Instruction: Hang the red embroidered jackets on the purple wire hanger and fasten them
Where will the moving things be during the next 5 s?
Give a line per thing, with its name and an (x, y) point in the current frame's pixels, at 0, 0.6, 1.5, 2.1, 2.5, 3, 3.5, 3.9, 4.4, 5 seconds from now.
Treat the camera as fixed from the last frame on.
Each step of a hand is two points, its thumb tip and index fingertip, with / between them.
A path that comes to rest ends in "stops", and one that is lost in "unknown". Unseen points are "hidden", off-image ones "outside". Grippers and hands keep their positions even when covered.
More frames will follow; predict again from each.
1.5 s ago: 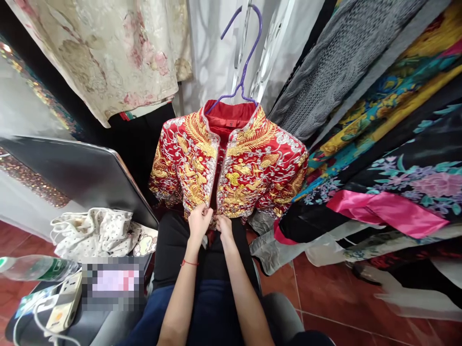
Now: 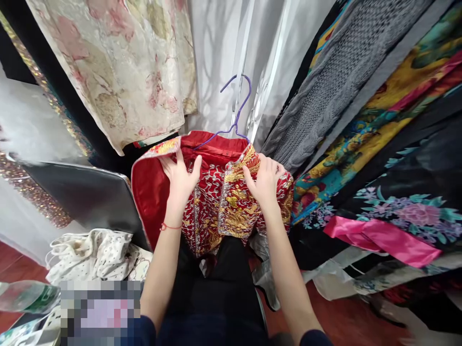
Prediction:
red and gold embroidered jacket: (238, 192) (249, 196) (280, 226) (251, 241) (237, 294) (237, 341) outside outside outside (116, 260)
left hand: (200, 160)/(181, 148) (191, 144)/(183, 139) (251, 196)/(243, 172) (238, 275)/(239, 243) (209, 254)/(213, 251) outside (185, 298)/(197, 291) (205, 228)/(204, 227) (223, 274)/(235, 225) (103, 218)/(109, 210)
right hand: (246, 168)/(255, 157) (256, 166)/(257, 166) (308, 182)/(305, 192) (239, 246)/(233, 235) (270, 260)/(250, 254) (252, 279)/(249, 242) (344, 329)/(341, 336) outside (264, 246)/(255, 236) (149, 177)/(151, 176)

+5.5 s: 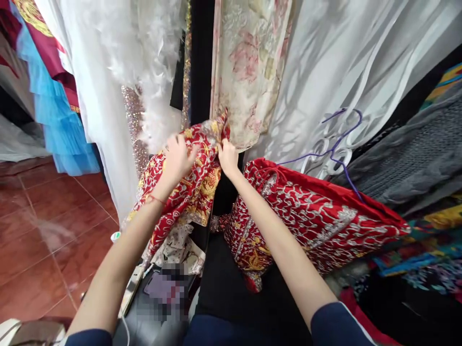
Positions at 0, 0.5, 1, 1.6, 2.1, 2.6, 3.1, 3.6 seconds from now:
red embroidered skirt with satin waistband: (300, 221) (300, 221) (302, 217) (309, 216) (307, 220) (319, 219) (308, 222) (305, 221)
left hand: (203, 148)/(192, 139) (217, 163)/(208, 171) (271, 164)/(269, 161) (286, 179)/(279, 182) (287, 187)/(281, 183) (231, 223)/(232, 220) (170, 292)/(160, 313) (183, 294)/(169, 318)
right hand: (220, 143)/(220, 144) (214, 183)/(216, 185) (274, 184)/(276, 189) (312, 232)/(300, 239) (314, 215)/(305, 212) (286, 190)/(281, 198) (282, 195)/(278, 202) (282, 196)/(278, 204)

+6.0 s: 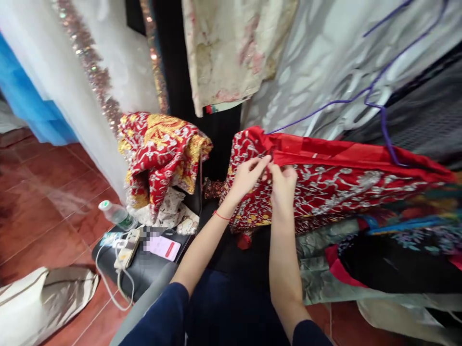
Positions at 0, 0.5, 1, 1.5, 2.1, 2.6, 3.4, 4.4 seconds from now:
red embroidered skirt with satin waistband: (310, 183) (306, 178) (310, 181) (318, 178) (323, 177) (305, 179) (305, 181) (330, 236)
right hand: (270, 161)/(272, 163) (299, 185)/(304, 189) (284, 156)/(278, 154) (276, 146)/(272, 153) (276, 155)/(276, 163) (252, 194)/(258, 203) (425, 178)/(418, 175) (412, 241)/(417, 243)

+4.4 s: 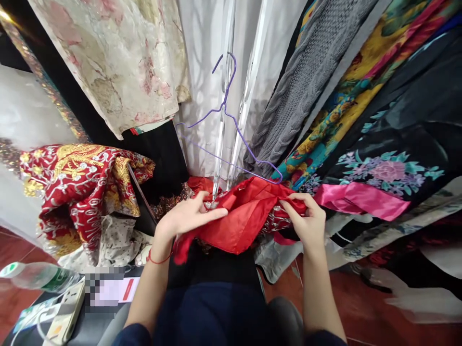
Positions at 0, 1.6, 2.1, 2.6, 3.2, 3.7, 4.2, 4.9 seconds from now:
red embroidered skirt with satin waistband: (242, 216) (199, 185) (96, 168) (46, 205) (55, 209) (79, 185) (135, 189) (200, 206)
left hand: (222, 210)/(211, 197) (147, 129)/(155, 118) outside unknown

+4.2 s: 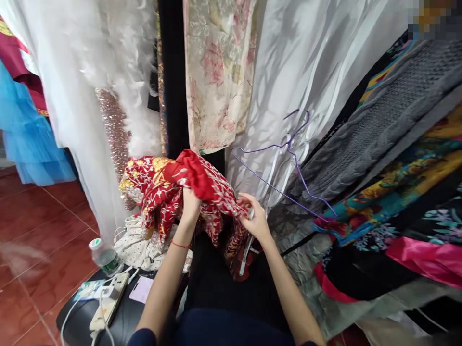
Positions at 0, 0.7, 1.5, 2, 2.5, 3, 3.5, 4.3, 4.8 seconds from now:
red embroidered skirt with satin waistband: (209, 197) (254, 225) (278, 226) (279, 222) (287, 211) (269, 208) (263, 205) (268, 201) (272, 197)
purple wire hanger: (287, 149) (287, 149) (287, 149) (291, 142) (292, 143) (293, 142) (295, 143) (301, 143) (306, 142)
left hand: (204, 177)/(204, 177) (227, 179)/(224, 191) (270, 173)/(266, 180) (254, 177)/(254, 179) (256, 184)/(253, 185) (257, 183)/(255, 182) (220, 163)/(218, 163) (218, 158)/(216, 161) (263, 179)/(261, 179)
right hand: (238, 208)/(238, 199) (297, 231)/(292, 230) (347, 244)/(328, 245) (340, 237)/(328, 228) (349, 190)/(338, 183) (299, 175)/(303, 178) (304, 176)/(305, 181) (304, 177)/(304, 182) (315, 178)/(312, 179)

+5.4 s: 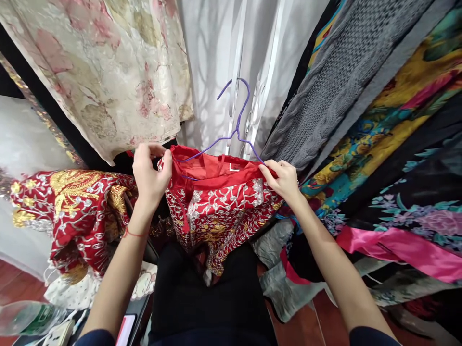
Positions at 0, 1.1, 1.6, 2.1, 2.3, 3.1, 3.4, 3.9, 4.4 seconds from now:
red embroidered skirt with satin waistband: (220, 207) (225, 207) (223, 203) (225, 202) (224, 202) (227, 191) (228, 193) stops
left hand: (170, 153)/(165, 154) (191, 168)/(186, 176) (179, 181)/(190, 174) (192, 149)/(190, 155) (193, 147)/(191, 153) (218, 228)/(227, 228) (195, 216)/(195, 214) (195, 202)/(194, 206) (195, 200)/(196, 204)
right hand: (261, 167)/(261, 171) (215, 148)/(210, 152) (198, 151)/(208, 154) (200, 147)/(203, 149) (195, 149)/(201, 150) (202, 144)/(204, 152) stops

